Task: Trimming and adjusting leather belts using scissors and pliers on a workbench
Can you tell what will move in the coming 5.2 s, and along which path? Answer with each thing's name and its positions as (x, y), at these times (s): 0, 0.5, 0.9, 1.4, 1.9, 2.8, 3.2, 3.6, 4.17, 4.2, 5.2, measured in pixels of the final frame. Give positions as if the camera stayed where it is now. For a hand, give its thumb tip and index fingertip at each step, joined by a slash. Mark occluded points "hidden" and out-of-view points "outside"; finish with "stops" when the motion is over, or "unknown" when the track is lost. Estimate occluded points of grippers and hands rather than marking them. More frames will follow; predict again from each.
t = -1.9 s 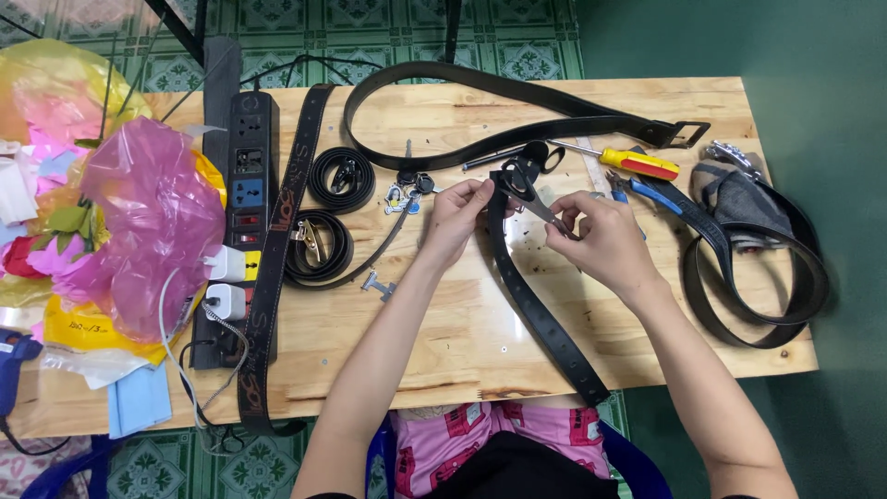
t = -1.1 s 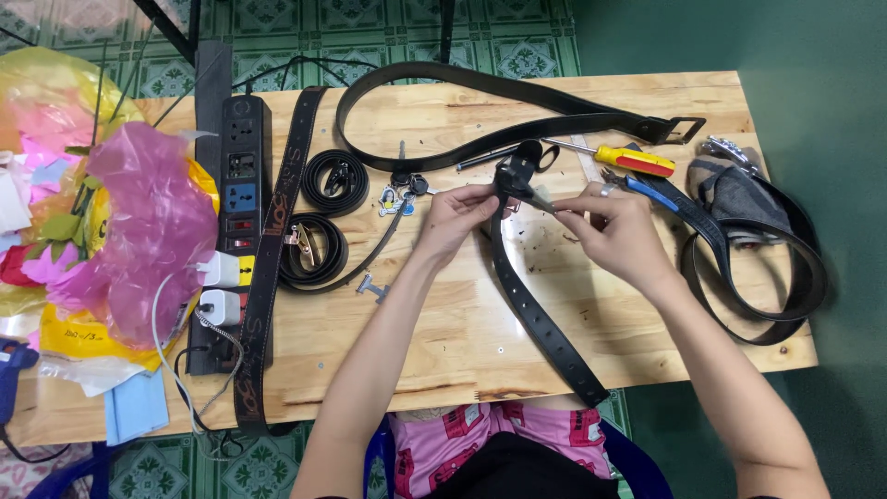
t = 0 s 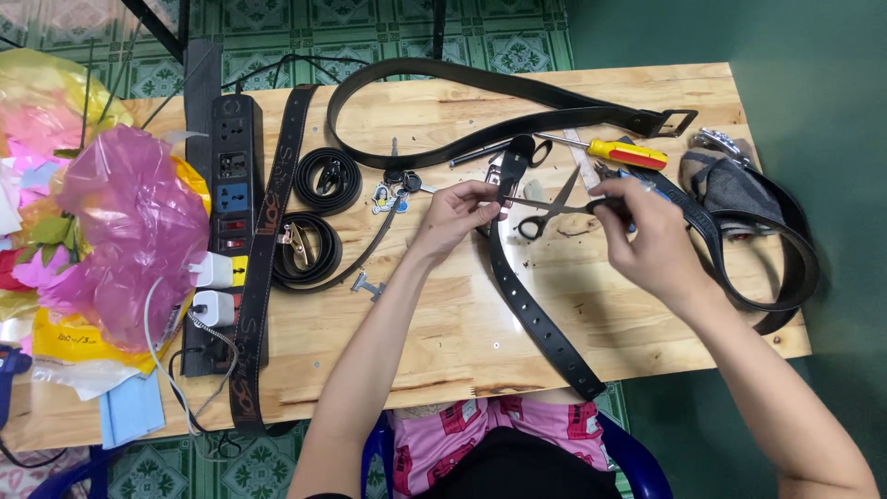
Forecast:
black-handled scissors: (557, 208) (557, 206) (563, 212) (554, 199) (553, 214) (560, 208) (560, 221) (615, 208) (580, 209) stops
black leather strap with punched holes: (525, 305) (524, 301) (525, 301) (524, 299) (527, 298) (528, 296) (528, 296) (531, 287) (531, 275) stops
left hand: (503, 207)/(500, 187) (507, 204)/(507, 187) (506, 214)/(505, 190) (502, 204)/(499, 186) (502, 204)/(500, 185) (505, 207)/(504, 191) (509, 210)/(510, 191) (499, 200)/(503, 189) (491, 182)/(498, 185) (489, 182)/(496, 184) (490, 174)/(493, 187)
right hand: (597, 209)/(593, 192) (590, 222)/(597, 191) (588, 222)/(587, 213) (599, 228)/(590, 210) (589, 243)/(597, 206) (599, 249)/(596, 217) (610, 220)/(598, 200) (664, 215)/(651, 213) (585, 238)/(605, 217) (586, 238)/(606, 218) (622, 219)/(636, 191)

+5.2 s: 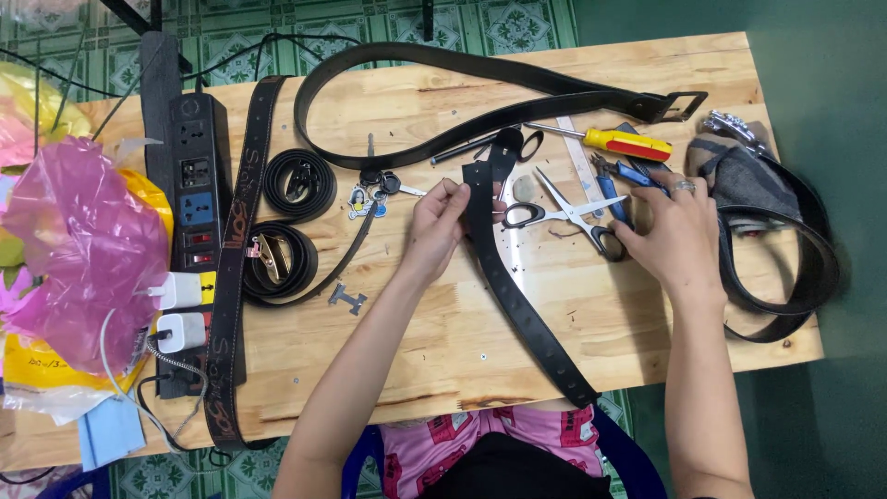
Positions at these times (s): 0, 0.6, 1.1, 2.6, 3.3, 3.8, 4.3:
black-handled scissors: (571, 213) (572, 215) (587, 190) (556, 173) (576, 202) (550, 199) (519, 188)
black leather strap with punched holes: (509, 292) (507, 296) (497, 311) (522, 290) (527, 281) (525, 283) (504, 296)
left hand: (468, 183)/(472, 197) (469, 186)/(475, 191) (475, 186)/(496, 204) (463, 183)/(454, 176) (517, 241)/(490, 171) (501, 212)/(491, 188) (408, 172)/(431, 162)
right hand: (620, 226)/(636, 194) (598, 252)/(608, 242) (618, 228)/(620, 223) (515, 210)/(518, 195) (502, 226)/(526, 210) (506, 216)/(523, 207) (504, 208)/(516, 205)

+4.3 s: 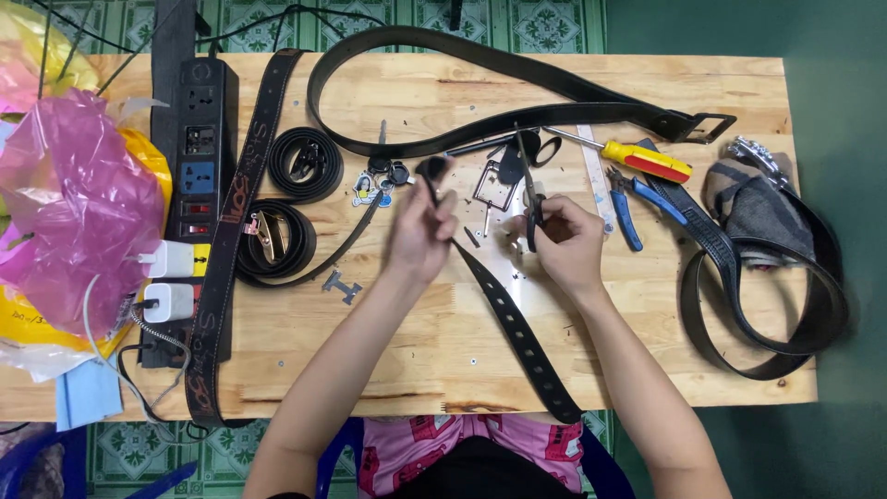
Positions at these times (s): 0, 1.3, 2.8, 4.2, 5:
black-handled scissors: (531, 197) (510, 211) (521, 229) (516, 227) (514, 223)
left hand: (417, 168)/(443, 160) (483, 212)/(476, 191) (461, 181)/(451, 157) (459, 183)/(461, 160) (462, 184)/(471, 161)
right hand: (513, 216)/(526, 214) (519, 242)/(549, 214) (554, 253)/(539, 288) (542, 248)/(530, 280) (538, 239)/(516, 272)

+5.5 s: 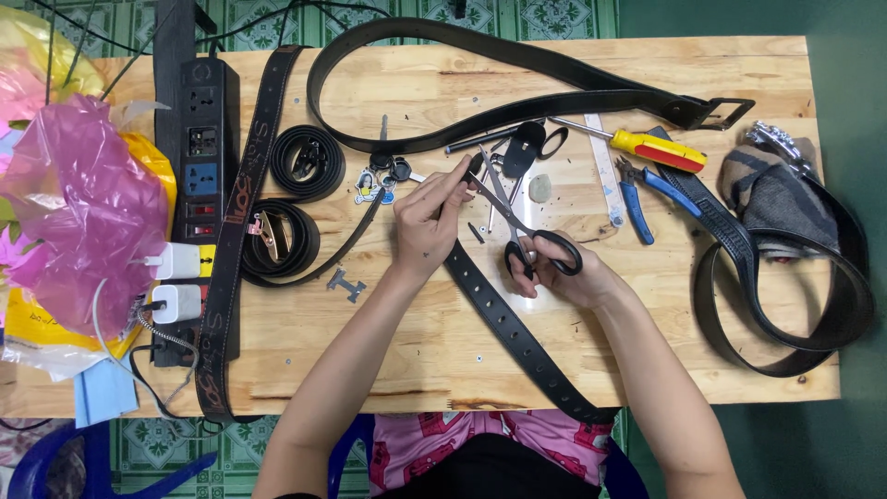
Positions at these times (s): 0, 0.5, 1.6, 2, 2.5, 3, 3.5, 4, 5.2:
black-handled scissors: (511, 219) (514, 233) (548, 194) (596, 190) (598, 202) (522, 214) (521, 216) (520, 216) (533, 210)
black leather strap with punched holes: (496, 309) (495, 307) (519, 304) (534, 306) (530, 309) (512, 308) (511, 311) (509, 317) (513, 309)
left hand: (463, 184)/(472, 160) (427, 172)/(417, 144) (477, 208)/(490, 213) (509, 239)/(517, 234) (514, 223)/(504, 202) (486, 206)/(480, 192) (498, 207)/(491, 203) (496, 208)/(492, 200) (488, 200)/(482, 184)
right hand: (536, 236)/(513, 267) (550, 241)/(520, 282) (522, 235)/(535, 227) (514, 229)/(540, 213) (516, 224)/(546, 215) (548, 230)/(562, 217) (547, 242)/(562, 222) (544, 242)/(560, 228) (536, 224)/(563, 223)

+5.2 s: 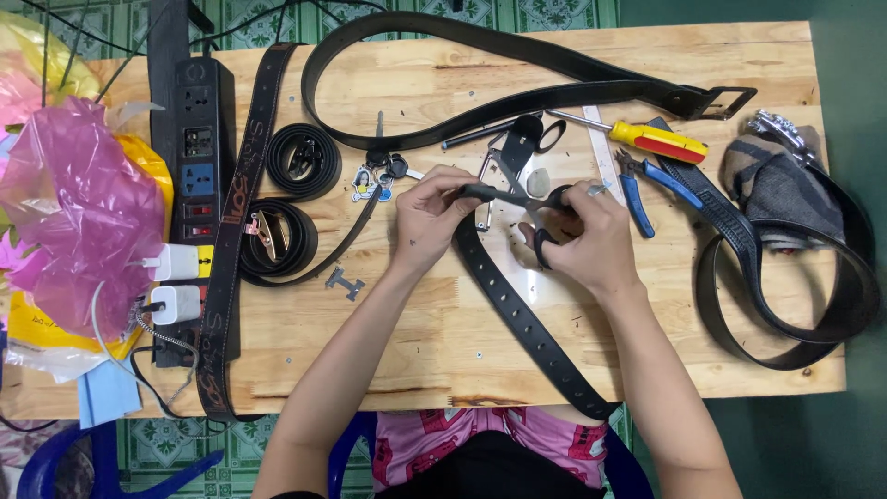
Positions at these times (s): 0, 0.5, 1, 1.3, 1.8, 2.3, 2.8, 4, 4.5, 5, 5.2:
black-handled scissors: (528, 204) (514, 211) (513, 212) (543, 188) (579, 159) (580, 159) (584, 163) (538, 228) (527, 234) stops
black leather strap with punched holes: (509, 305) (510, 305) (511, 307) (509, 308) (503, 310) (524, 298) (524, 299) (517, 289) stops
left hand: (481, 195)/(475, 179) (487, 200)/(483, 185) (485, 200)/(486, 190) (479, 194)/(475, 173) (470, 182)/(470, 182) (468, 177)/(468, 164) (474, 180)/(481, 166) (454, 181)/(452, 159) (456, 181)/(454, 164) (462, 181)/(462, 165) (467, 183)/(473, 172)
right hand: (531, 218)/(559, 217) (530, 234)/(550, 227) (529, 234)/(546, 231) (534, 212)/(558, 216) (571, 190)/(605, 191) (564, 185)/(597, 186) (581, 200)/(593, 198) (569, 249)/(553, 259) (555, 252)/(541, 263) stops

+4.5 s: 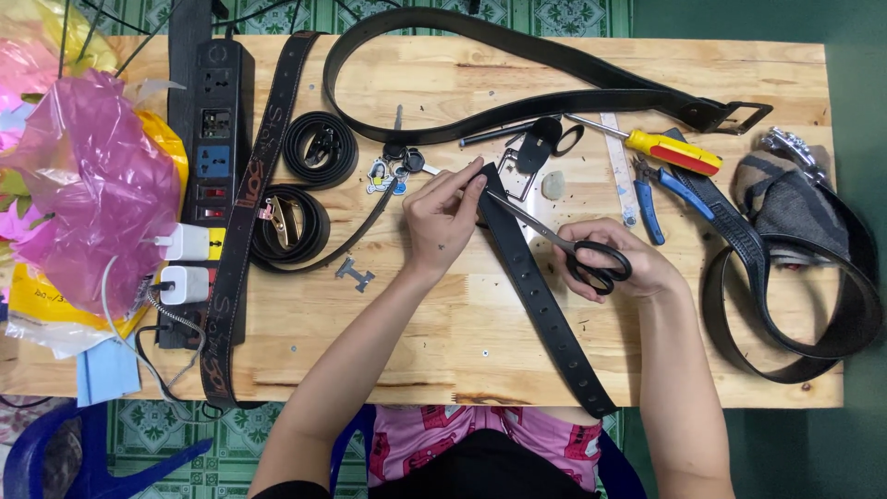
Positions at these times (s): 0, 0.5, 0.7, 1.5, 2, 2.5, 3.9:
black-handled scissors: (549, 234) (550, 234) (550, 234) (545, 238) (541, 233) (567, 199) (539, 238)
left hand: (480, 178)/(480, 160) (487, 178)/(489, 162) (492, 180)/(500, 169) (492, 181)/(501, 176) (479, 174)/(483, 163) (474, 170)/(471, 158) (484, 177)/(487, 175)
right hand: (578, 253)/(561, 264) (575, 254)/(559, 263) (574, 252)/(558, 265) (558, 254)/(556, 274) (553, 251)/(548, 261) (559, 234)/(562, 227) (544, 257)/(543, 265)

